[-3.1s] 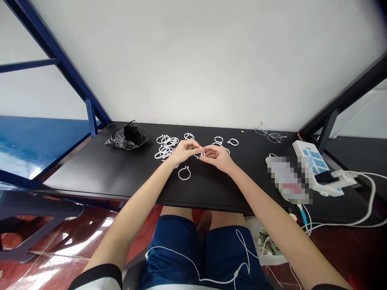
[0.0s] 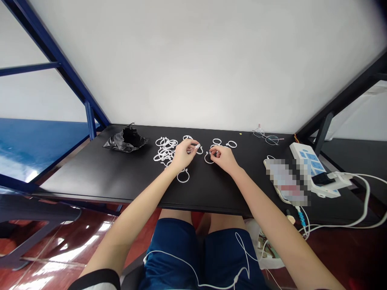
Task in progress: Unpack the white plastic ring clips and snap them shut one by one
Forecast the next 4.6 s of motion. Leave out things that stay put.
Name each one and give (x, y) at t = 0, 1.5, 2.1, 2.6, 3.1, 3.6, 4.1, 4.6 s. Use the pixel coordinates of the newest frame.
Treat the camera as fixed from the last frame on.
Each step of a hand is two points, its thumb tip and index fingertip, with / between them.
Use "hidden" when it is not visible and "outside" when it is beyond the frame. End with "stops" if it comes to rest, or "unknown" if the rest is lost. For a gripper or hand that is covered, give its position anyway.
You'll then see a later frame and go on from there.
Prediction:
black plastic bag: (126, 140) (126, 140) (126, 140) (126, 140) (126, 140) (126, 140) (120, 134) (120, 135)
white plastic ring clip: (199, 149) (201, 154) (203, 156) (202, 156) (224, 144) hidden hidden hidden
white plastic ring clip: (183, 176) (183, 176) (183, 176) (183, 176) (183, 176) (183, 176) (183, 176) (176, 188)
left hand: (198, 149)/(199, 145) (207, 159)/(208, 148) (209, 163)/(211, 153) (208, 164)/(209, 153) (198, 162)/(202, 151) (198, 154)/(196, 146) (139, 144)/(138, 143) (186, 170)/(188, 167)
right hand: (213, 156)/(209, 152) (204, 155)/(204, 150) (205, 155)/(206, 154) (206, 153)/(206, 154) (227, 145)/(228, 145) (223, 144)/(222, 145) (223, 143)/(221, 145) (218, 145)/(216, 147)

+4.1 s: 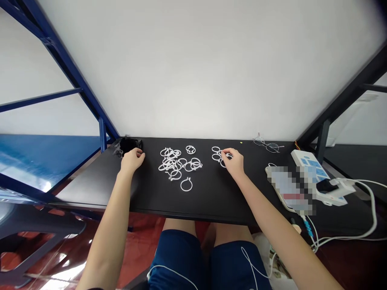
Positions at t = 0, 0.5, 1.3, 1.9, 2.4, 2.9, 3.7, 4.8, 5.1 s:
white plastic ring clip: (186, 184) (180, 196) (189, 189) (199, 182) (208, 155) (204, 155) (204, 155) (226, 152) hidden
left hand: (145, 155)/(144, 153) (189, 179)/(190, 176) (174, 240)/(173, 223) (200, 176)/(213, 180) (206, 154)/(206, 164) (202, 151)/(201, 162) (201, 152)/(202, 161) (199, 152)/(201, 153) (192, 151)/(195, 150)
right hand: (223, 152)/(222, 154) (219, 154)/(217, 155) (210, 160)/(209, 161) (210, 156)/(209, 159) (210, 157)/(210, 157) (208, 156)/(206, 164) (207, 160)/(206, 165) (229, 150)/(230, 153) (235, 147)/(236, 147)

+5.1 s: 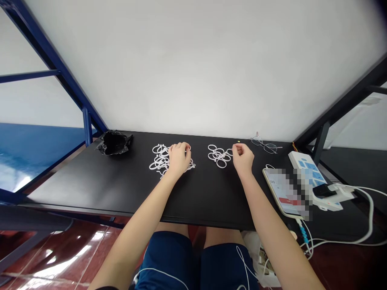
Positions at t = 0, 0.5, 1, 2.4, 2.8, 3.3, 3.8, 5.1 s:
white plastic ring clip: (186, 148) (188, 151) (194, 149) (203, 150) (205, 158) (208, 157) (209, 157) (221, 154)
white plastic ring clip: hidden (188, 152) (194, 150) (212, 154) (204, 174) stops
left hand: (187, 149)/(190, 148) (187, 155)/(190, 153) (193, 150)/(193, 152) (198, 146)/(199, 152) (205, 157)/(204, 159) (207, 162)/(207, 162) (207, 163)/(206, 163) (203, 168)/(205, 169)
right hand: (233, 146)/(234, 146) (234, 146)/(237, 141) (230, 147)/(232, 144) (211, 155)/(211, 156) (206, 168)/(204, 164) (210, 154)/(210, 156) (211, 154)/(212, 157) (222, 154)/(222, 153)

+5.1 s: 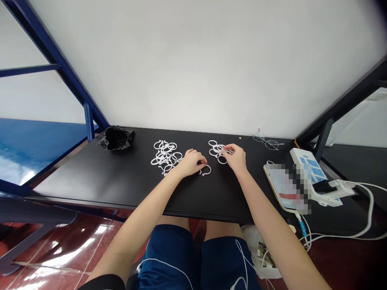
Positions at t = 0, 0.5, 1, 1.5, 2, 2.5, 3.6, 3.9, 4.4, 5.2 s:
white plastic ring clip: (206, 169) (205, 161) (212, 150) (209, 151) (209, 151) (209, 150) (210, 158) (210, 159) (210, 158) (228, 148)
left hand: (205, 164)/(206, 165) (202, 155)/(205, 157) (205, 154)/(207, 151) (206, 157)/(206, 157) (204, 154)/(205, 156) (205, 153)/(206, 152) (205, 158)/(206, 160) (205, 159)/(205, 160) (204, 158)/(206, 159) (197, 153)/(200, 153)
right hand: (223, 150)/(224, 149) (214, 151)/(214, 152) (214, 147)/(213, 148) (210, 151)/(208, 150) (212, 149)/(212, 148) (212, 149)/(213, 149) (209, 162)/(205, 154) (209, 163)/(205, 156) (209, 162)/(204, 154) (224, 148)/(229, 143)

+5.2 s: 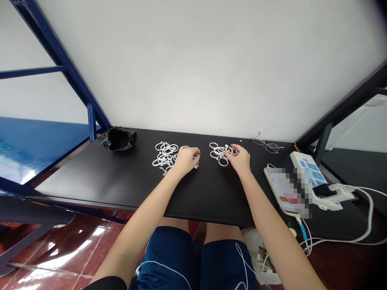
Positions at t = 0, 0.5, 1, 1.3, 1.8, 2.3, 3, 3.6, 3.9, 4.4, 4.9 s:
white plastic ring clip: hidden hidden (192, 157) (197, 151) (201, 155) (198, 151) (199, 156) (211, 155) (211, 158) stops
white plastic ring clip: hidden (193, 162) (193, 162) (192, 162) (203, 169) (204, 168) (202, 171) stops
white plastic ring clip: hidden hidden hidden (195, 159) (204, 162) (204, 163) (204, 167) stops
left hand: (198, 155)/(201, 155) (190, 151)/(193, 149) (193, 154)/(196, 153) (200, 147)/(199, 145) (203, 147)/(206, 146) (198, 147)/(205, 143) (200, 151)/(204, 151) (209, 160)/(210, 153) (213, 158)/(212, 155) (212, 156)/(213, 155) (211, 155)/(212, 155)
right hand: (225, 151)/(230, 146) (228, 148)/(229, 147) (227, 147)/(227, 147) (206, 157)/(206, 154) (204, 160)/(205, 156) (204, 158)/(205, 158) (207, 156)/(208, 155) (211, 154)/(210, 153) (208, 156)/(207, 155) (207, 157)/(205, 157) (207, 155)/(205, 158)

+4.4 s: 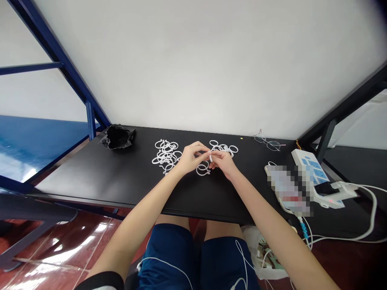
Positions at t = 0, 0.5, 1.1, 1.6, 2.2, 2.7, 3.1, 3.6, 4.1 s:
white plastic ring clip: (210, 157) (210, 157) (231, 149) hidden hidden hidden hidden hidden hidden
white plastic ring clip: (202, 169) (202, 169) (202, 169) (208, 170) (198, 161) (204, 155) (208, 151) (226, 147) (215, 150)
white plastic ring clip: (204, 165) (204, 165) (204, 165) (204, 165) (204, 152) (202, 149) (203, 151) (202, 152) hidden
left hand: (212, 154)/(213, 153) (211, 153)/(212, 153) (205, 162)/(206, 155) (202, 162)/(206, 158) (205, 149)/(203, 148) (202, 148)/(201, 147) (208, 153)/(201, 153) (208, 160)/(202, 157) (201, 154)/(201, 151)
right hand: (207, 155)/(205, 155) (207, 153)/(205, 156) (233, 146)/(234, 144) (231, 146)/(231, 144) (204, 163)/(202, 151) (205, 157)/(207, 155) (212, 151)/(209, 145) (219, 145)/(219, 147) (214, 153)/(211, 148)

